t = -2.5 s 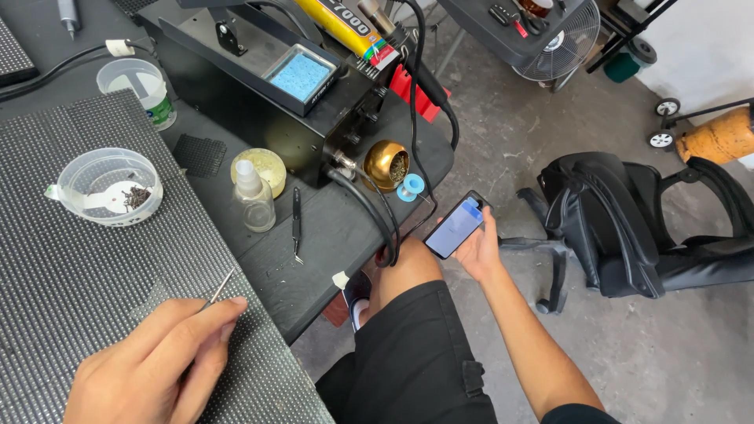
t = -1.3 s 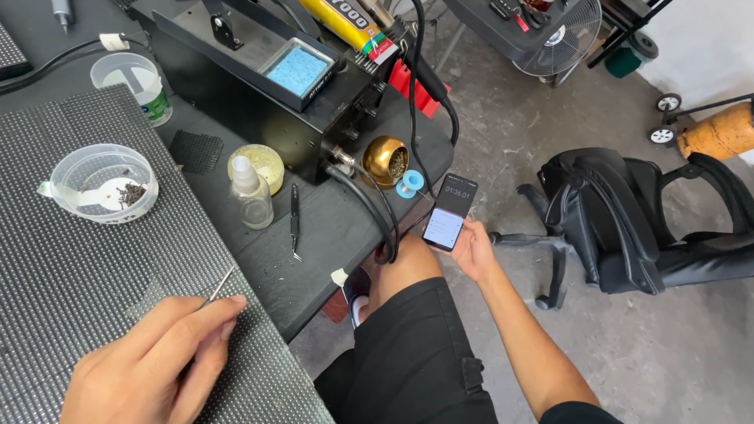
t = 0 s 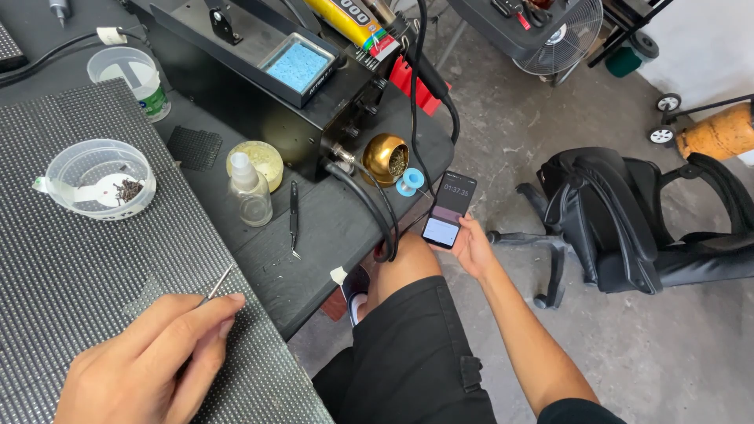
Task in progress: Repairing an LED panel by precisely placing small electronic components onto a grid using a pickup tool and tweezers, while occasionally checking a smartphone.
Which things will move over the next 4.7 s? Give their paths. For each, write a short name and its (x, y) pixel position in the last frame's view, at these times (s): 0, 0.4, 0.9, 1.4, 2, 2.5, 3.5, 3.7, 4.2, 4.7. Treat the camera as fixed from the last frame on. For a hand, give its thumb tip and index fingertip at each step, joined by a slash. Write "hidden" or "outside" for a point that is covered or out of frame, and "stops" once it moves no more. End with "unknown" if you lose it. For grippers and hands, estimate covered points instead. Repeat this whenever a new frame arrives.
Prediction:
right hand: (458, 217)/(445, 205) (465, 209)/(437, 208) (465, 211)/(438, 207) (495, 201)/(447, 207) (469, 213)/(442, 207) (458, 217)/(445, 203) (456, 224)/(449, 205) (452, 231)/(447, 206) (460, 219)/(445, 206) (451, 234)/(448, 207)

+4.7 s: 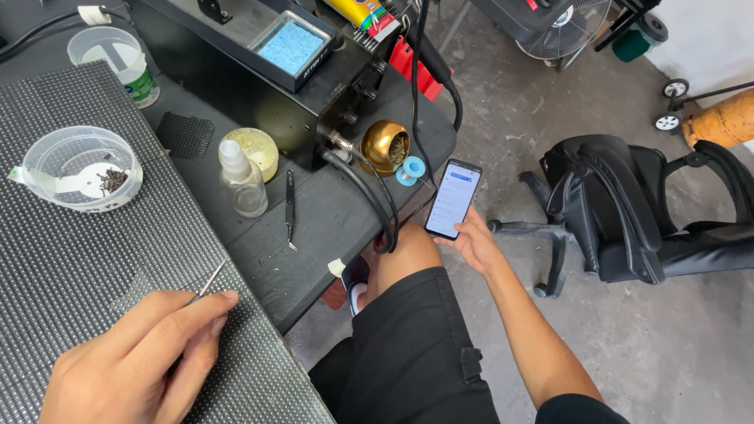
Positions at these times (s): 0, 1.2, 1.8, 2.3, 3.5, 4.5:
black smartphone: (454, 199) (453, 200) (454, 200) (455, 200) (487, 142) (435, 137)
black precision screwdriver with magenta cap: (196, 298) (194, 299) (195, 298) (195, 300) (195, 303) (196, 323)
left hand: (218, 323)/(226, 298) (218, 322)/(226, 296) (218, 325)/(227, 296) (218, 325)/(227, 296) (217, 332)/(227, 305) (212, 352)/(229, 328)
right hand: (453, 224)/(450, 196) (450, 228)/(451, 196) (444, 230)/(451, 193) (442, 229)/(447, 198) (505, 127)/(458, 129) (425, 133)/(427, 121)

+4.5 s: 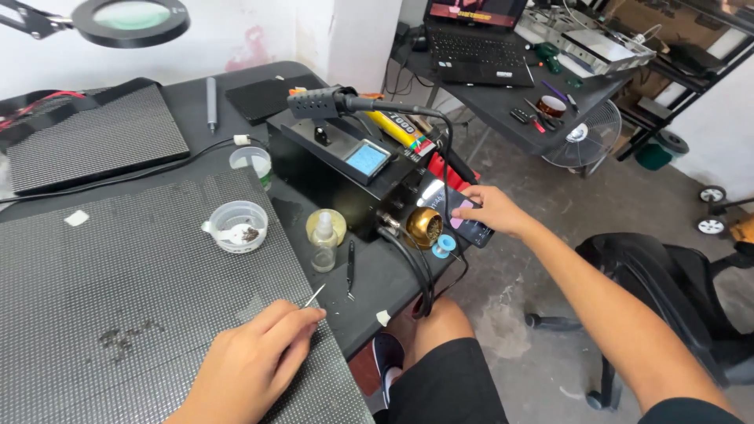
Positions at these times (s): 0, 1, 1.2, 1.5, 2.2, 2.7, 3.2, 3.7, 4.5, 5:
black precision screwdriver with magenta cap: (300, 311) (120, 327) (26, 336) (86, 371) (173, 349) (240, 242) (242, 242) (233, 252) (229, 255) (191, 301)
left hand: (307, 331)/(318, 318) (194, 327)/(137, 258) (77, 320)/(79, 286) (135, 341)/(123, 342) (204, 342)/(197, 329) (151, 317)/(124, 329) (159, 304)/(142, 315) (195, 317)/(189, 323) (204, 311)/(185, 326) (195, 296)/(200, 286)
right hand: (452, 214)/(454, 206) (452, 212)/(455, 195) (441, 208)/(437, 202) (322, 283)/(316, 271) (208, 317)/(202, 315) (239, 252)/(237, 248) (243, 252)/(244, 244) (241, 259)/(241, 253) (237, 261)/(237, 259) (221, 301)/(216, 293)

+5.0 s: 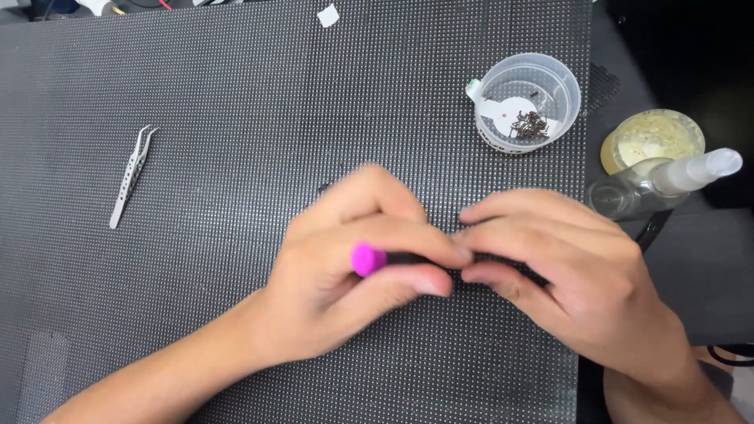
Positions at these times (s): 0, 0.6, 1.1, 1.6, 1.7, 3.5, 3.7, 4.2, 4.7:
black precision screwdriver with magenta cap: (430, 258) (409, 240) (410, 235) (418, 245) hidden hidden hidden (458, 314) (447, 279)
left hand: (443, 279)/(454, 253) (435, 256)/(418, 188) (437, 256)/(423, 188) (434, 259)/(433, 204) (439, 258)/(446, 231) (402, 207)/(413, 174) (427, 206)/(446, 178) (463, 319)/(508, 299) (453, 293)/(491, 264)
right hand: (468, 269)/(464, 244) (487, 220)/(464, 211) (492, 217)/(470, 201) stops

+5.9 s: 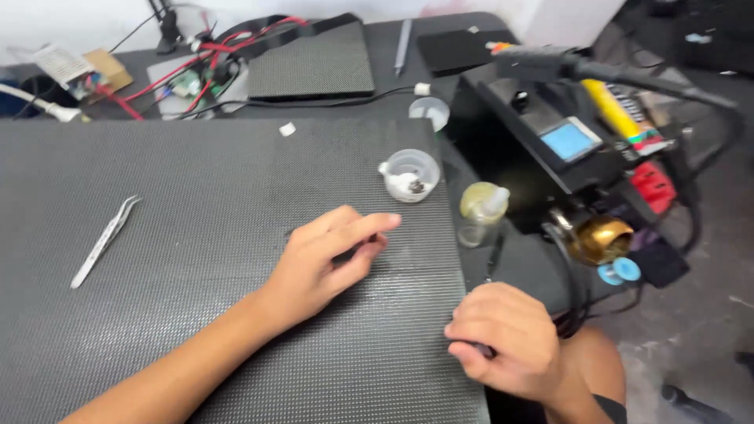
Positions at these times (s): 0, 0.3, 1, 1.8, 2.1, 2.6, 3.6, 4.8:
black precision screwdriver with magenta cap: (481, 349) (471, 302) (452, 215) (445, 193) (448, 189) (465, 178) (445, 178) (435, 181)
left hand: (376, 246)/(396, 221) (369, 241)/(382, 212) (330, 165)/(336, 165) (312, 231)/(304, 237) (314, 229)/(303, 239) (307, 222)/(303, 226) (357, 197)/(348, 200) (352, 202)/(348, 209)
right hand: (456, 348)/(451, 336) (428, 293)/(428, 276) (437, 234)/(423, 227) (434, 214)/(420, 209) (436, 209)/(422, 205) (450, 203)/(438, 197) (437, 195)/(427, 194) (434, 196)/(421, 195)

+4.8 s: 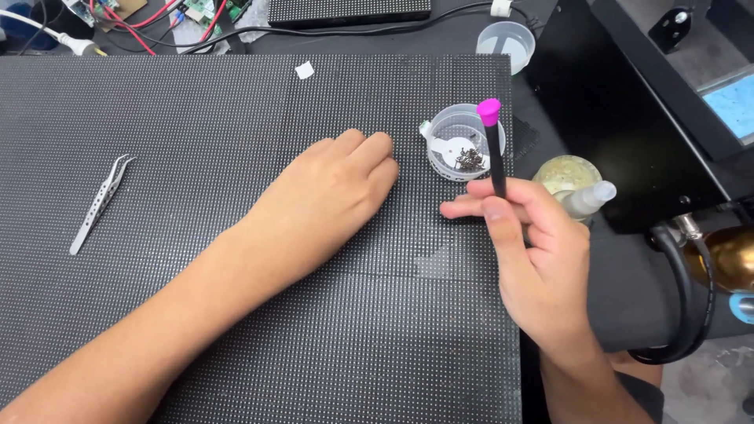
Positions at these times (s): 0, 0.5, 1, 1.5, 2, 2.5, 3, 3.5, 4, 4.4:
black precision screwdriver with magenta cap: (497, 168) (470, 189) (352, 123) (350, 134) (349, 135) (355, 150) (359, 161) (359, 161) (364, 152) hidden
left hand: (375, 181)/(368, 191) (405, 193)/(415, 162) (358, 118)/(349, 114) (357, 126)/(352, 122) (356, 128)/(353, 124) (380, 163)/(391, 120) (350, 162)/(366, 129) (361, 173)/(372, 133) (368, 165)/(379, 105) unknown
right hand: (492, 196)/(472, 186) (473, 210)/(450, 204) (446, 222)/(436, 206) (442, 224)/(435, 212) (443, 224)/(434, 215) (448, 226)/(443, 215) (462, 228)/(463, 214) stops

